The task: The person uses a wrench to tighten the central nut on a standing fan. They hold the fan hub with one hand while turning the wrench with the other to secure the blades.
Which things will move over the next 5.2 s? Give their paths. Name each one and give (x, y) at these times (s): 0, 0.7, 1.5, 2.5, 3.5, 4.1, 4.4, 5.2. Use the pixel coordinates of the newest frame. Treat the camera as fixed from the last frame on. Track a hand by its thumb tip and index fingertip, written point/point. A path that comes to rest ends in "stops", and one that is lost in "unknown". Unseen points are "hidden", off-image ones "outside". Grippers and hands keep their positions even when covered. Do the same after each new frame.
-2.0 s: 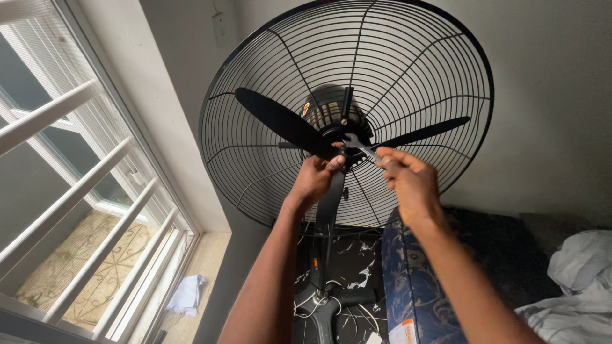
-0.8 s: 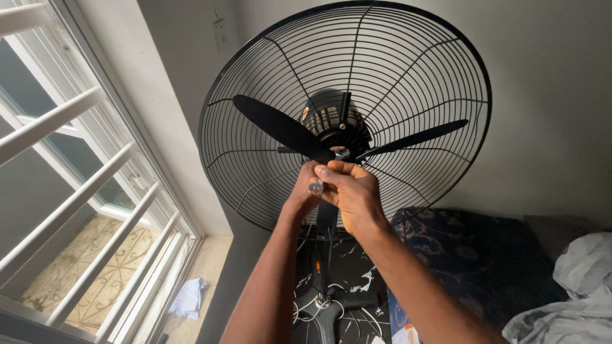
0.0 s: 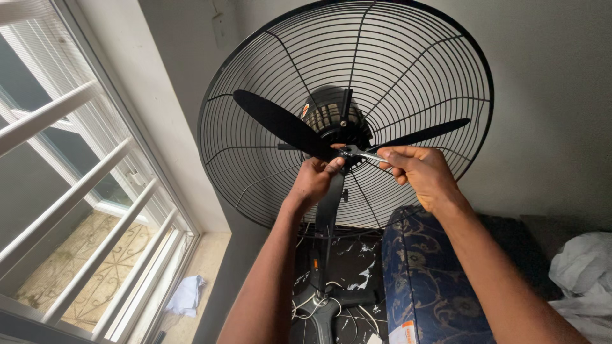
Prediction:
silver open-ended wrench: (371, 157) (321, 169) (374, 150) (367, 156) (367, 159) (366, 156) (366, 156) (304, 165)
left hand: (342, 158)/(344, 150) (340, 176)/(340, 168) (342, 157)/(344, 152) (343, 157)/(341, 163) (342, 158)/(344, 150) (342, 158)/(339, 163) (342, 158)/(342, 152) (332, 168)/(337, 155)
right hand: (388, 155)/(382, 152) (324, 158)/(324, 156) (390, 151)/(384, 148) (379, 154)/(373, 151) (381, 160)/(376, 156) (379, 155)/(373, 151) (378, 155)/(372, 152) (304, 154)/(323, 148)

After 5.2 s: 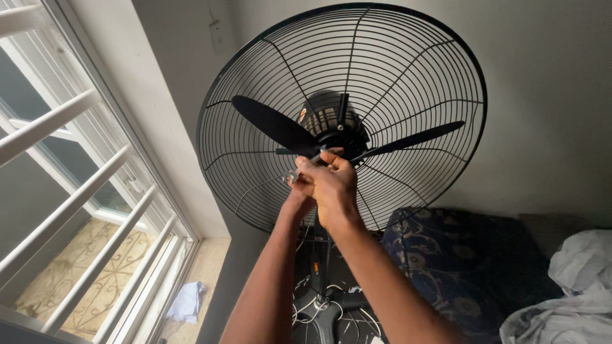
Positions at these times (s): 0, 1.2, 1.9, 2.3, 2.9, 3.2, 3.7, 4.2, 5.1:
silver open-ended wrench: (302, 170) (367, 163) (348, 172) (354, 171) (351, 175) (306, 170) (366, 153) (370, 154) (335, 176)
left hand: (331, 173)/(335, 160) (339, 161)/(339, 159) (339, 161)/(340, 163) (339, 162)/(341, 157) (340, 162)/(343, 162) (331, 176)/(330, 172) (342, 163)/(342, 159) (343, 162)/(342, 164) (336, 164)/(335, 172)
right hand: (302, 160)/(322, 153) (384, 164)/(378, 162) (351, 177)/(352, 169) (357, 175)/(357, 169) (352, 175)/(353, 166) (306, 158)/(309, 154) (379, 161)/(374, 154) (384, 154)/(381, 153) (329, 178)/(342, 168)

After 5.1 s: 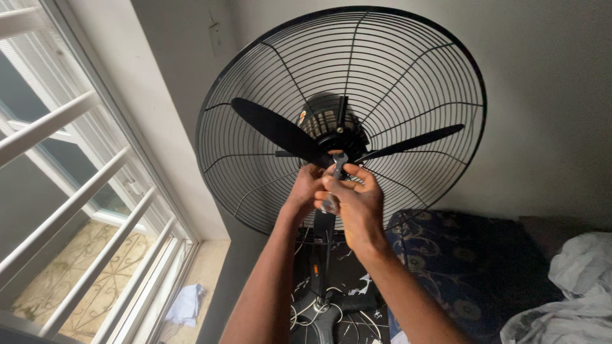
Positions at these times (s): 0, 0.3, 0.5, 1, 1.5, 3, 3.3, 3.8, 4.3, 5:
silver open-ended wrench: (336, 177) (370, 162) (374, 160) (368, 157) (363, 169) (329, 185) (303, 180) (381, 160) (368, 163) (329, 158)
left hand: (337, 165)/(336, 173) (340, 164)/(343, 157) (341, 164)/(341, 157) (341, 164)/(343, 155) (341, 164)/(343, 152) (343, 174)/(338, 173) (333, 173)/(341, 167) (345, 167)/(346, 157) (343, 167)/(342, 168) (338, 176)/(338, 172)
right hand: (330, 179)/(343, 169) (382, 171)/(377, 164) (387, 162)/(381, 159) (381, 155)/(377, 155) (375, 174)/(368, 168) (335, 173)/(337, 166) (309, 168)/(319, 162) (388, 165)/(388, 160) (375, 163)/(373, 162) (328, 164)/(339, 150)

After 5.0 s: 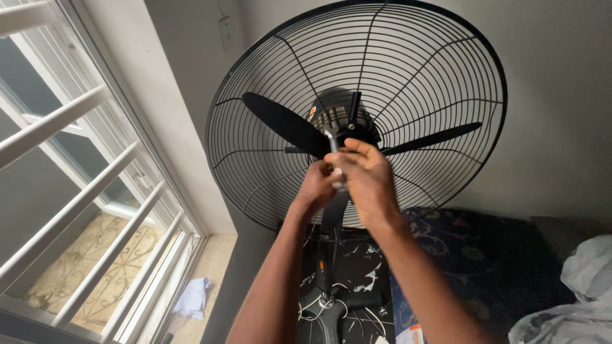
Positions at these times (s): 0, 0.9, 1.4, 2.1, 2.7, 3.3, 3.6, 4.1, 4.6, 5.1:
silver open-ended wrench: (335, 153) (375, 162) (330, 178) (379, 154) (367, 166) (324, 175) (338, 181) (380, 158) (369, 165) (336, 178)
left hand: (343, 172)/(342, 168) (349, 163)/(350, 154) (344, 172)/(337, 174) (347, 161)/(348, 152) (347, 162)/(342, 169) (344, 169)/(340, 174) (340, 162)/(345, 153) (348, 163)/(349, 153) (347, 161)/(349, 152) (343, 168)/(344, 164)
right hand: (334, 159)/(345, 145) (381, 167)/(381, 161) (328, 174)/(338, 158) (394, 155)/(389, 152) (375, 172)/(371, 163) (330, 165)/(338, 159) (343, 184)/(351, 167) (393, 160)/(387, 156) (380, 172)/(374, 164) (330, 175)/(342, 158)

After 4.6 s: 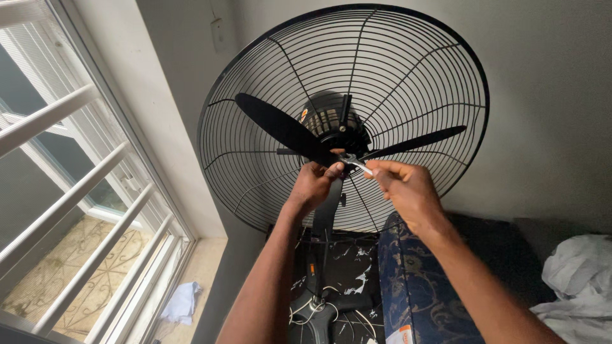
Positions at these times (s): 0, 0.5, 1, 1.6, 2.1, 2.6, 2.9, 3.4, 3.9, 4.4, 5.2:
silver open-ended wrench: (364, 167) (332, 179) (371, 156) (368, 157) (347, 179) (334, 166) (372, 157) (365, 160) (370, 159) (366, 161) (332, 168)
left hand: (342, 163)/(344, 154) (338, 170)/(339, 166) (340, 164)/(343, 153) (339, 164)/(337, 167) (339, 167)/(336, 172) (333, 175)/(327, 174) (341, 164)/(342, 155) (342, 166)/(341, 164) (342, 166)/(344, 155) (344, 166)/(343, 162) (335, 171)/(336, 170)
right hand: (375, 173)/(369, 165) (326, 177)/(337, 160) (383, 160)/(378, 155) (381, 160)/(373, 158) (345, 179)/(343, 165) (334, 174)/(342, 158) (378, 163)/(377, 155) (372, 164)/(371, 160) (379, 163)/(378, 160) (371, 163)/(370, 159) (333, 174)/(342, 159)

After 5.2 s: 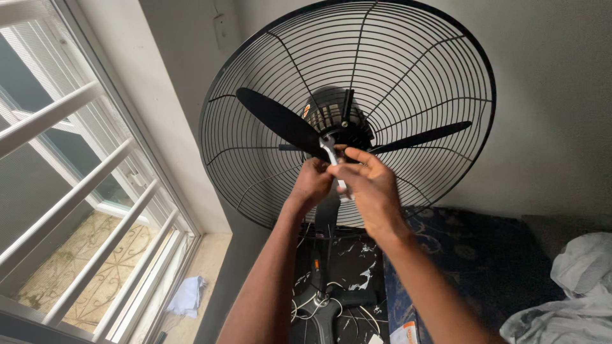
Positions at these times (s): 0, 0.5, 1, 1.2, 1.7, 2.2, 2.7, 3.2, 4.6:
silver open-ended wrench: (335, 164) (372, 156) (368, 163) (363, 175) (347, 166) (372, 159) (364, 170) (324, 171) (366, 162)
left hand: (339, 167)/(339, 167) (342, 160)/(345, 152) (342, 161)/(344, 152) (342, 161)/(338, 167) (342, 161)/(338, 168) (344, 159)/(346, 149) (344, 160)/(345, 149) (339, 168)/(339, 163) (343, 162)/(344, 161)
right hand: (336, 170)/(345, 155) (379, 159)/(379, 155) (379, 165)/(373, 160) (363, 175)/(361, 167) (346, 171)/(353, 158) (382, 161)/(378, 156) (373, 179)/(367, 165) (322, 180)/(332, 162) (375, 167)/(370, 158)

